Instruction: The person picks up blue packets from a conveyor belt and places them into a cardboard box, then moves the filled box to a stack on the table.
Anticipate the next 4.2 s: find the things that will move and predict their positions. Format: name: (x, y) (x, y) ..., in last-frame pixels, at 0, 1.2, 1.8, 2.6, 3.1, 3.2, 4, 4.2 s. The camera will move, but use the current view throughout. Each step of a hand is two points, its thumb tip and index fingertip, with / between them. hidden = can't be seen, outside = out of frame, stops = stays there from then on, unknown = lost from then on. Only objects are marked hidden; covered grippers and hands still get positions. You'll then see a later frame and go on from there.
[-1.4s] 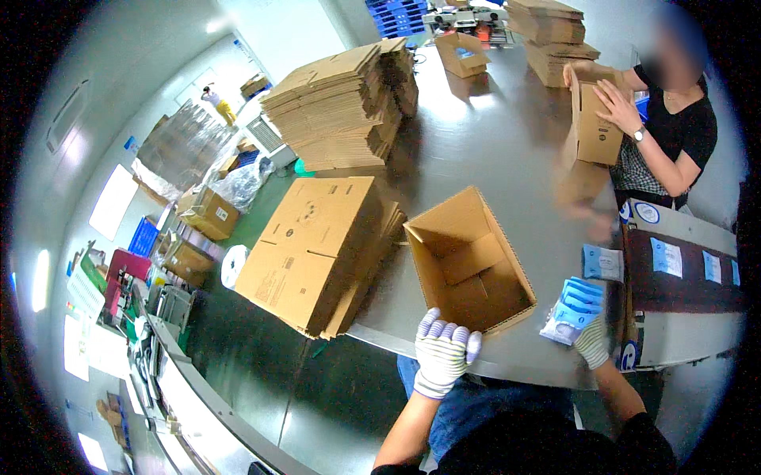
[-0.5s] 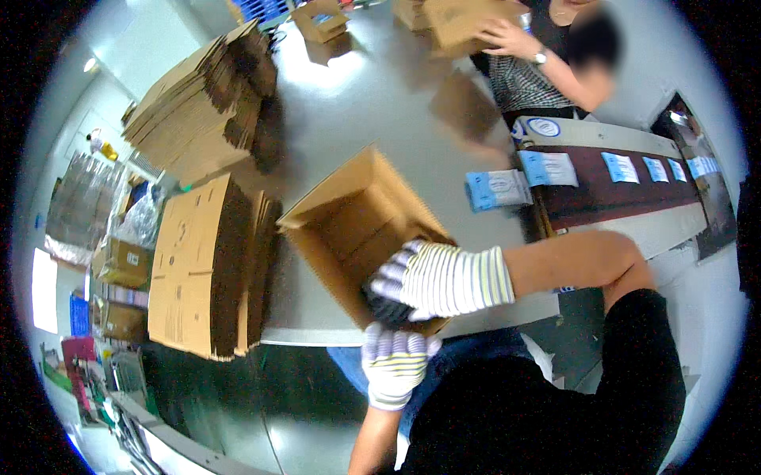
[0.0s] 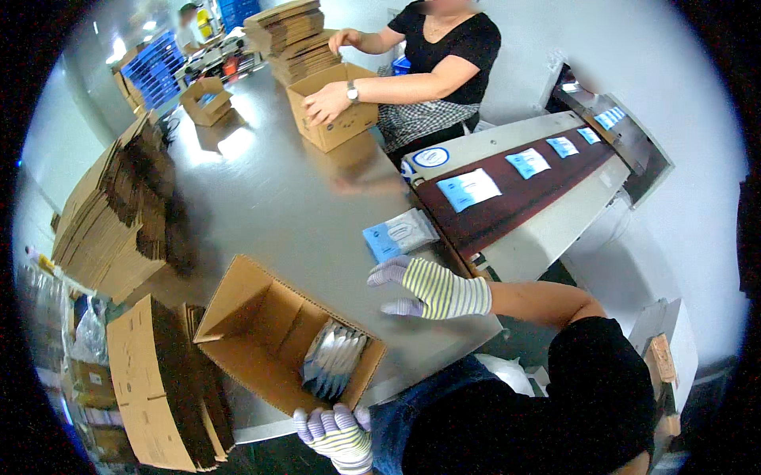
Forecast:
brown cardboard box: (289, 338) (285, 339) (256, 362) (305, 365) (336, 342) (338, 344) (328, 333) (327, 335)
bunch of blue packets: (400, 235) (408, 257) (411, 269) (315, 338) stops
left hand: (359, 402)/(344, 410) (355, 407)/(346, 409) (373, 403)/(357, 408) (398, 407)/(383, 414) (395, 405)/(381, 405) (395, 405)/(382, 404) (392, 410)/(378, 412) (391, 409)/(378, 411)
right hand: (386, 312)/(374, 282) (408, 258)/(407, 246) (413, 285)/(400, 262) (336, 343)/(290, 305) (434, 287)/(418, 262) (425, 276)/(411, 255) (414, 200)/(396, 189) (407, 222)/(389, 217)

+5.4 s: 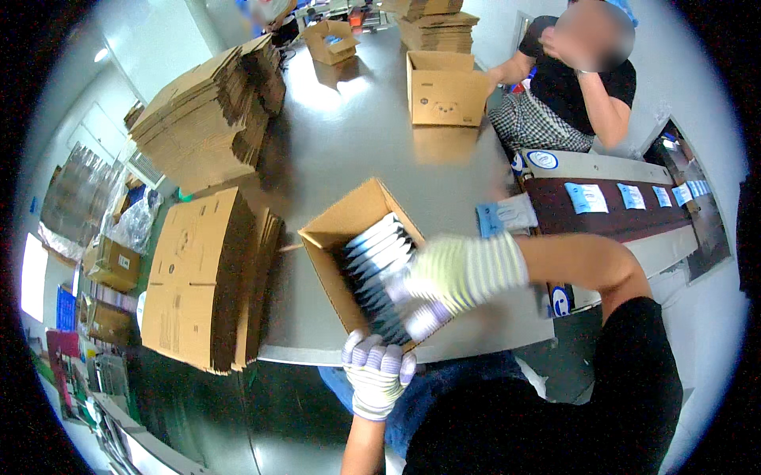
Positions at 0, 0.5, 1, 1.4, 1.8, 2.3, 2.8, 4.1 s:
brown cardboard box: (371, 264) (344, 171) (350, 14) stops
brown cardboard box: (188, 279) (188, 279) (190, 271) (189, 271) (370, 251) (474, 306) (438, 305) (403, 291)
left hand: (411, 353)/(402, 351) (337, 354)/(331, 344) (215, 342)/(183, 334) (215, 348)/(203, 337) outside (328, 451)/(330, 426) (344, 402)/(341, 379) (367, 325)/(388, 291)
right hand: (422, 327)/(407, 292) (356, 208)/(350, 185) (402, 327)/(388, 299) (425, 330)/(417, 308) (453, 249)/(458, 212) (546, 203)/(536, 185) (503, 262)/(486, 204) (451, 280)/(464, 210)

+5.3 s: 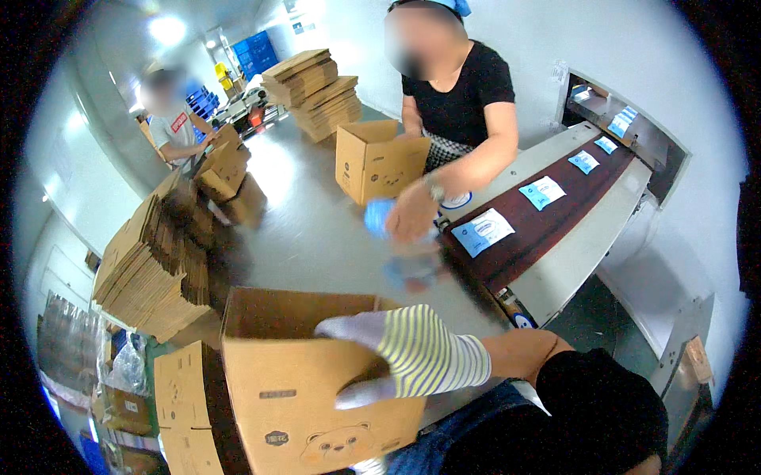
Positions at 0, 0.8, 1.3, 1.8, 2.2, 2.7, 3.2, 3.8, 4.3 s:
left hand: (349, 436)/(345, 427) (321, 459)/(293, 446) (332, 449)/(328, 448) (346, 441)/(341, 445) (340, 442)/(340, 444) (336, 442)/(339, 446) (333, 442)/(338, 446) (336, 442)/(338, 442) (351, 431)/(341, 442)
right hand: (349, 395)/(333, 327) (386, 425)/(365, 394) (378, 452)/(374, 429) (367, 447)/(382, 423) (367, 445)/(381, 422) (362, 444)/(377, 423) (360, 441)/(376, 421) (360, 435)/(375, 420) (361, 429)/(368, 415)

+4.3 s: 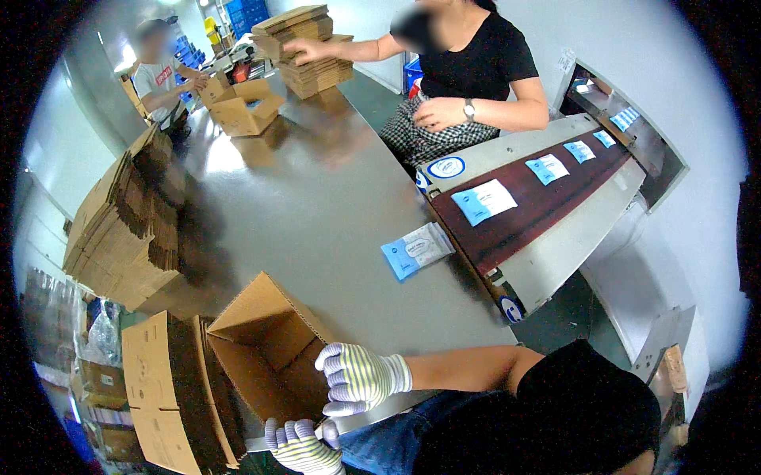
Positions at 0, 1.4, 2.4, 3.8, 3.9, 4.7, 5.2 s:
brown cardboard box: (276, 354) (284, 357) (270, 357) (301, 368) (303, 365) (301, 371) (299, 363)
bunch of blue packets: (416, 251) (415, 248) (283, 382) (348, 386) stops
bunch of blue packets: hidden hidden (413, 254) (413, 254) (413, 254) (417, 246) (411, 326)
left hand: (319, 416)/(309, 427) (338, 410)/(314, 421) (346, 415)/(330, 430) (368, 419)/(365, 432) (369, 419)/(366, 433) (369, 425)/(362, 431) (378, 423)/(370, 430)
right hand: (330, 414)/(338, 398) (432, 214)/(422, 205) (319, 407)/(276, 370) (410, 281)/(402, 258) (408, 274)/(402, 252) (412, 223)/(403, 218) (424, 330)/(414, 296)

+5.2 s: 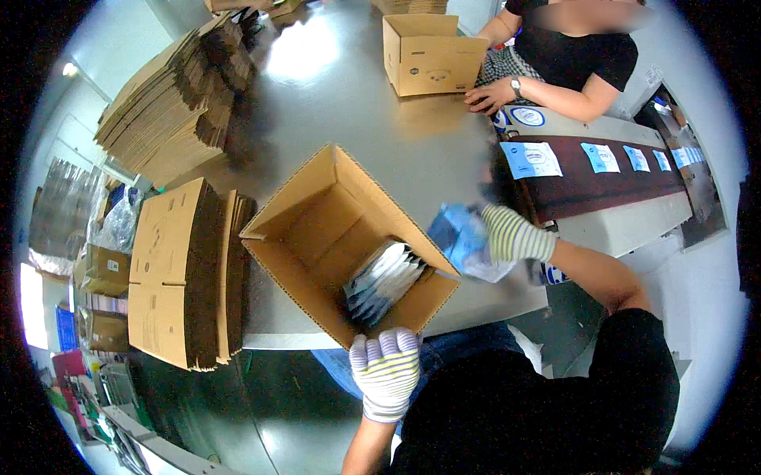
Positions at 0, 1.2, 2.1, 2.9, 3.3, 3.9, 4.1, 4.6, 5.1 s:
brown cardboard box: (348, 247) (360, 254) (355, 259) (355, 253) (355, 247) (357, 255) (358, 240) (310, 84) outside
bunch of blue packets: (470, 242) (365, 259) (365, 259) (365, 259) (365, 259) (365, 259) (365, 259) hidden hidden
bunch of blue packets: hidden (488, 182) (488, 182) (480, 190) (469, 220) (335, 252) (349, 230) hidden hidden
left hand: (409, 333)/(400, 339) (413, 342)/(406, 335) (410, 341)/(406, 336) (411, 337)/(404, 333) (414, 335)/(409, 330) (408, 344)/(402, 339) (397, 340)/(381, 330) (315, 350)/(296, 339) (201, 352)/(172, 341)
right hand: (475, 255)/(473, 220) (463, 259)/(459, 223) (502, 149)/(501, 132) (491, 185)/(489, 179) (478, 244)/(474, 200) (352, 273)/(322, 229) (430, 355)/(408, 320) (319, 144)/(310, 101) (394, 302)/(388, 274)

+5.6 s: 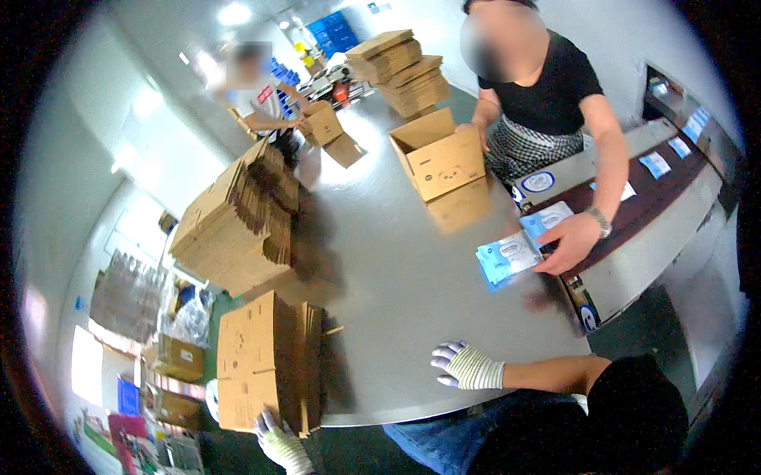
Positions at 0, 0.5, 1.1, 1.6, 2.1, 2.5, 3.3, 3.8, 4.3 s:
brown cardboard box: (249, 366) (270, 345) (458, 332) (463, 341) (397, 363) (403, 362) (406, 373) (377, 383) (400, 379)
left hand: (282, 422)/(265, 412) (295, 444)/(278, 427) (352, 436)/(360, 415) (348, 429)/(346, 418) (349, 424)/(333, 395) (392, 427)/(391, 401) (401, 383)/(400, 355) (352, 407)/(353, 396) (424, 429)/(413, 420)
right hand: (440, 379)/(435, 359) (439, 367)/(435, 345) (519, 240)/(518, 224) (503, 269)/(506, 249) (410, 346)/(398, 292) (420, 335)/(423, 300) (441, 348)/(435, 293) (473, 326)/(467, 285) (371, 448)/(359, 378)

